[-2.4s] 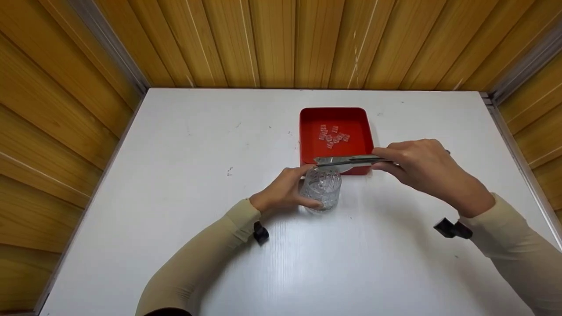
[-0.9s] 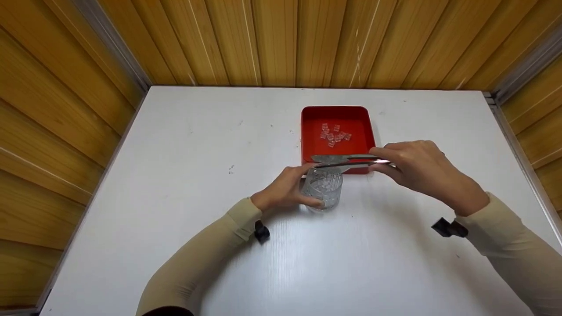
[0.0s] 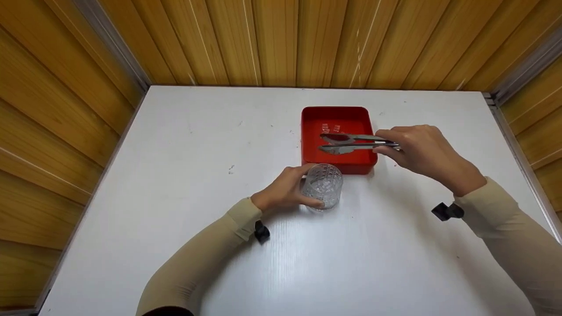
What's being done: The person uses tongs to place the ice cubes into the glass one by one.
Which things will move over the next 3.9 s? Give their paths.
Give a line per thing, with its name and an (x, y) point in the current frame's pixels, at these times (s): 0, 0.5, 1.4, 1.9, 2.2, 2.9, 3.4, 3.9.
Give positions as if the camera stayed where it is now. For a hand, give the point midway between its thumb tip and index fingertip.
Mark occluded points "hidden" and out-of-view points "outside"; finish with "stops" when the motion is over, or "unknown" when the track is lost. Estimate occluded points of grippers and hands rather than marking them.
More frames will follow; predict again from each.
metal tongs: (376, 142) (376, 136) (373, 130) (370, 130) stops
right hand: (381, 149) (381, 144) (378, 139) (374, 140) stops

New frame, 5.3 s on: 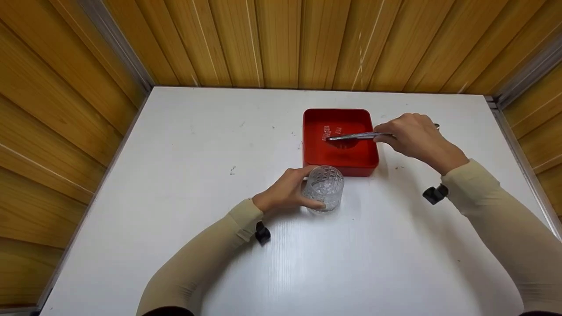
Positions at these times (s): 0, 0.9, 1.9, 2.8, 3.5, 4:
metal tongs: (376, 134) (374, 147) (369, 164) (368, 161) (371, 142) (371, 122)
clear ice cube: hidden (328, 153) (323, 168) hidden hidden hidden
right hand: (381, 144) (379, 154) (374, 172) (372, 169) (375, 150) (376, 132)

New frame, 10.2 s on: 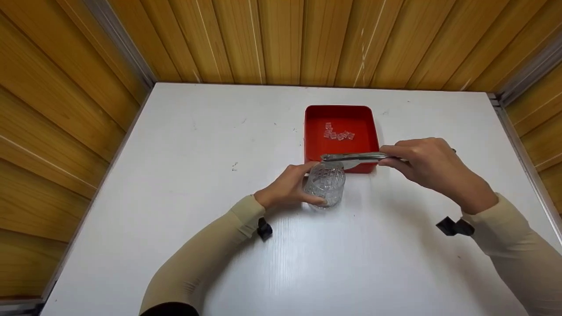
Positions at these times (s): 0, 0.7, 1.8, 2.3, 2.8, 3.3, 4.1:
metal tongs: (381, 156) (377, 159) (374, 163) (376, 159) (375, 146) (372, 129) (371, 111)
right hand: (384, 164) (381, 166) (379, 170) (379, 166) (380, 152) (376, 135) (374, 121)

